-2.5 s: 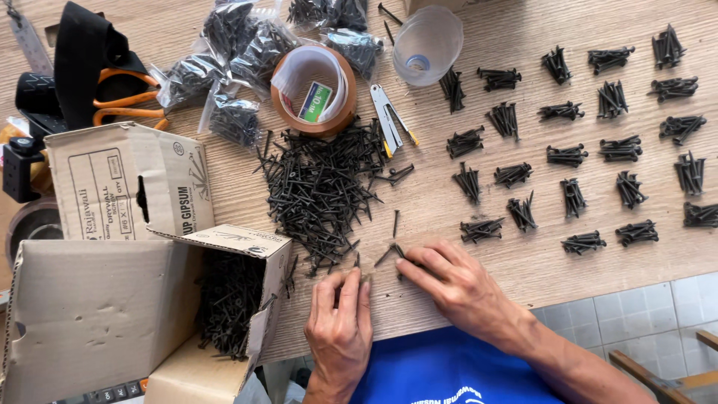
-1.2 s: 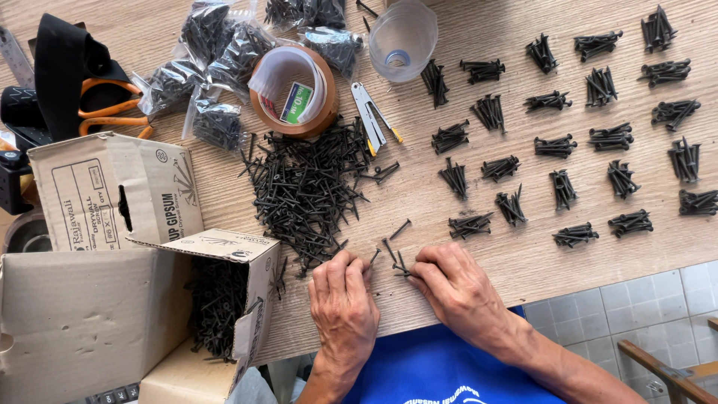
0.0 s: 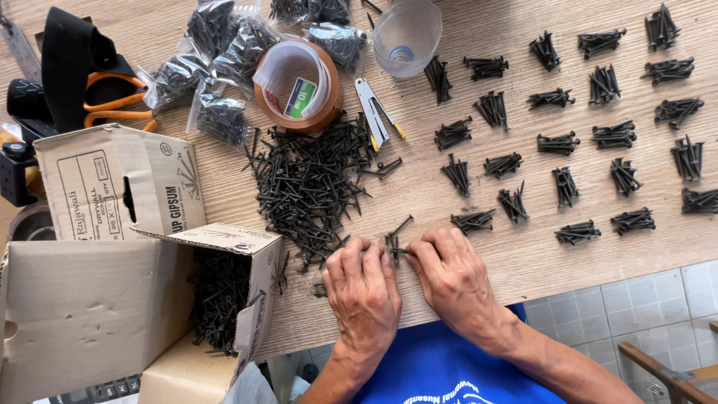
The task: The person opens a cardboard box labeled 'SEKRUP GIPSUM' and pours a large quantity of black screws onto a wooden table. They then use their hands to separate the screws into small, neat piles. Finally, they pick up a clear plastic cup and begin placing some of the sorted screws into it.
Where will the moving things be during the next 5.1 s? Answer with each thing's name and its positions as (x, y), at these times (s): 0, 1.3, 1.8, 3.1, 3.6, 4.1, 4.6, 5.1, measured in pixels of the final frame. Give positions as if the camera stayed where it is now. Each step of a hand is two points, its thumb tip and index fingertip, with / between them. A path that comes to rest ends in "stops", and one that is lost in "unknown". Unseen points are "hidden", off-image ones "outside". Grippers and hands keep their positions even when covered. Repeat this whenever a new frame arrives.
small bunch of black screws: (394, 250) (400, 270) (406, 287) (399, 296) (396, 303) (396, 283) (381, 291) (400, 288)
left hand: (383, 255)/(379, 247) (384, 287)/(392, 264) (383, 295)/(398, 287) (378, 308)/(396, 298) (380, 309)/(397, 298) (382, 308)/(399, 295) (369, 304)/(385, 293) (384, 301)/(398, 290)
right hand: (411, 250)/(414, 250) (409, 283)/(400, 276) (428, 227)/(410, 223) (391, 255)/(383, 254) (354, 243)/(363, 245) (406, 262)/(407, 260) (383, 286)/(384, 278) (420, 293)/(402, 281)

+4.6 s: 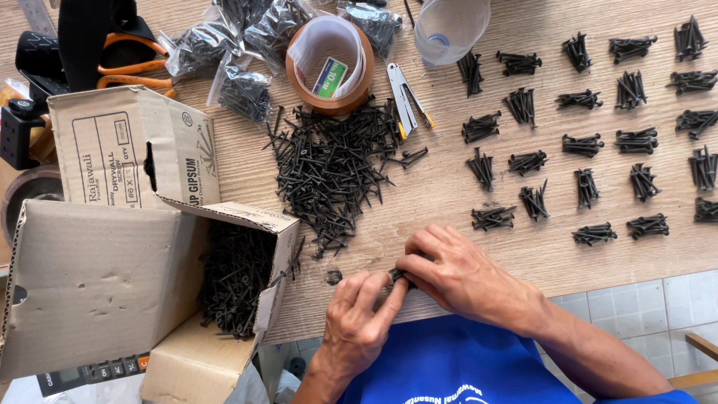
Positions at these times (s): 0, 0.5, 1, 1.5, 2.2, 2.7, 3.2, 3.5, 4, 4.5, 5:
clear plastic bottle-top funnel: (451, 28) (451, 28) (451, 28) (451, 28) (451, 28) (451, 28) (451, 28) (451, 28) (444, 23) (502, 162) (498, 165)
small clear plastic bag: hidden hidden hidden hidden hidden hidden (328, 80) (347, 137) (390, 207) (405, 209) (418, 225)
small bunch of black screws: (401, 277) (416, 277) (501, 268) (522, 253) (532, 255) stops
left hand: (388, 290)/(404, 280) (405, 288)/(418, 278) (502, 272)/(511, 261) (527, 257)/(539, 243) (529, 269)/(528, 254) (374, 213)/(363, 219) (356, 194)/(345, 189) (387, 198)/(283, 151) (416, 211)/(395, 226) (420, 215)/(405, 203) (437, 225)/(416, 230)
right hand: (401, 273)/(402, 266) (436, 283)/(418, 270) (540, 275)/(508, 252) (550, 264)/(530, 237) (557, 258)/(545, 239) (370, 97)/(339, 83) (333, 69)/(345, 71) (384, 174)/(381, 172) (436, 73)/(447, 18) (568, 184)/(557, 170) (559, 183)/(549, 171)

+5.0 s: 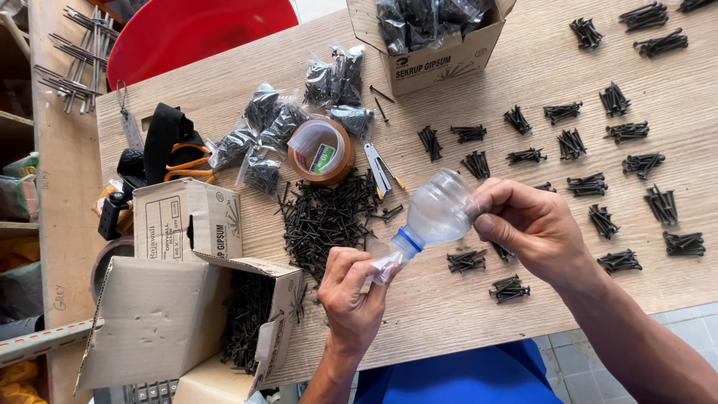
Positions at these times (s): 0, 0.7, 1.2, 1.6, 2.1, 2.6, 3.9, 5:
clear plastic bottle-top funnel: (435, 213) (442, 222) (444, 222) (448, 255) (440, 271) (441, 251) (429, 259) (420, 266)
small clear plastic bag: (381, 265) (394, 275) (391, 273) (390, 271) (388, 285) (400, 284) (419, 319) (414, 327)
left hand: (397, 264)/(381, 269) (401, 266)/(395, 258) (402, 267)/(390, 266) (395, 264)/(387, 265) (404, 270)/(397, 258) (424, 283)/(408, 252) (430, 294)/(400, 241) (421, 305)/(413, 292)
right hand: (481, 224)/(472, 215) (484, 235)/(476, 226) (481, 244)/(476, 232) (473, 291)/(475, 279) (471, 302)/(461, 292) (470, 275)/(467, 266) (434, 292)/(438, 245) (432, 292)/(428, 252)

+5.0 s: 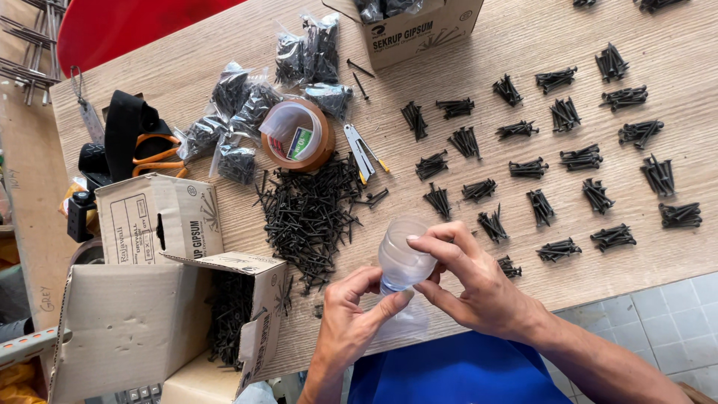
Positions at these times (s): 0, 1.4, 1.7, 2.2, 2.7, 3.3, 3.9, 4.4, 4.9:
clear plastic bottle-top funnel: (406, 255) (425, 301) (419, 303) (405, 302) (347, 342) (386, 277) (398, 273) (338, 325) (397, 299)
small clear plastic bag: (402, 319) (385, 324) (378, 325) (363, 324) (386, 335) (350, 326) (355, 323) (351, 314) (348, 304)
small bunch of black screws: (509, 267) (490, 275) (472, 278) (438, 290) (361, 319) hidden hidden hidden hidden
small bunch of black screws: (455, 244) (455, 244) (455, 244) (455, 244) (448, 247) (441, 252) (413, 262) (341, 305) hidden
left hand: (409, 296)/(400, 281) (416, 323)/(402, 303) (409, 326)/(397, 302) (396, 329)/(384, 298) (358, 328)/(363, 312) (377, 303)/(365, 276) (388, 297)/(386, 263) (339, 311)/(347, 291) (378, 313)/(376, 274)
right hand: (419, 282)/(413, 241) (496, 283)/(503, 280) (488, 282)/(490, 288) (449, 300)/(456, 298) (479, 248)/(455, 233) (454, 249)/(457, 252) (425, 281)/(410, 259) (445, 251)/(440, 247) (483, 237)/(490, 217)

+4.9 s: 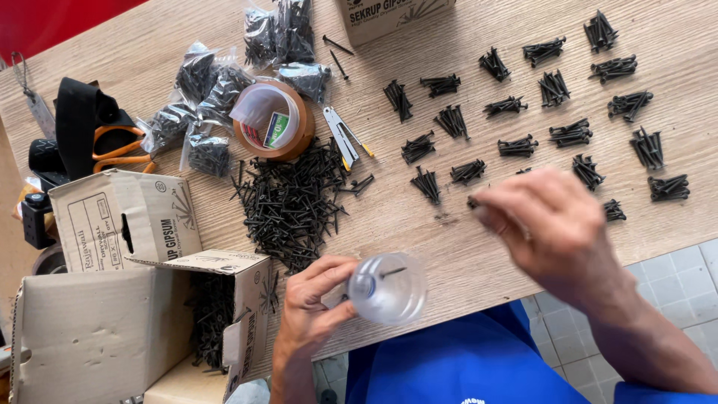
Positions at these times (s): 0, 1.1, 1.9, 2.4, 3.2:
clear plastic bottle-top funnel: (386, 288) (411, 257) (382, 299) (334, 320) (384, 243)
small clear plastic bag: (335, 297) (361, 313) (335, 297) (338, 286) (341, 272)
small bunch of black screws: (476, 202) (440, 242) (367, 287) (328, 306) hidden
small bunch of black screws: (425, 184) (425, 184) (425, 184) (425, 184) (426, 218)
left hand: (368, 305)/(363, 264) (405, 286)/(391, 263) (369, 300)/(361, 264) (333, 319)/(330, 284) (378, 271)/(363, 247)
right hand: (473, 219)/(479, 197) (447, 254)/(454, 244) (445, 290)/(455, 276) (419, 203)/(442, 181) (432, 228)/(445, 221)

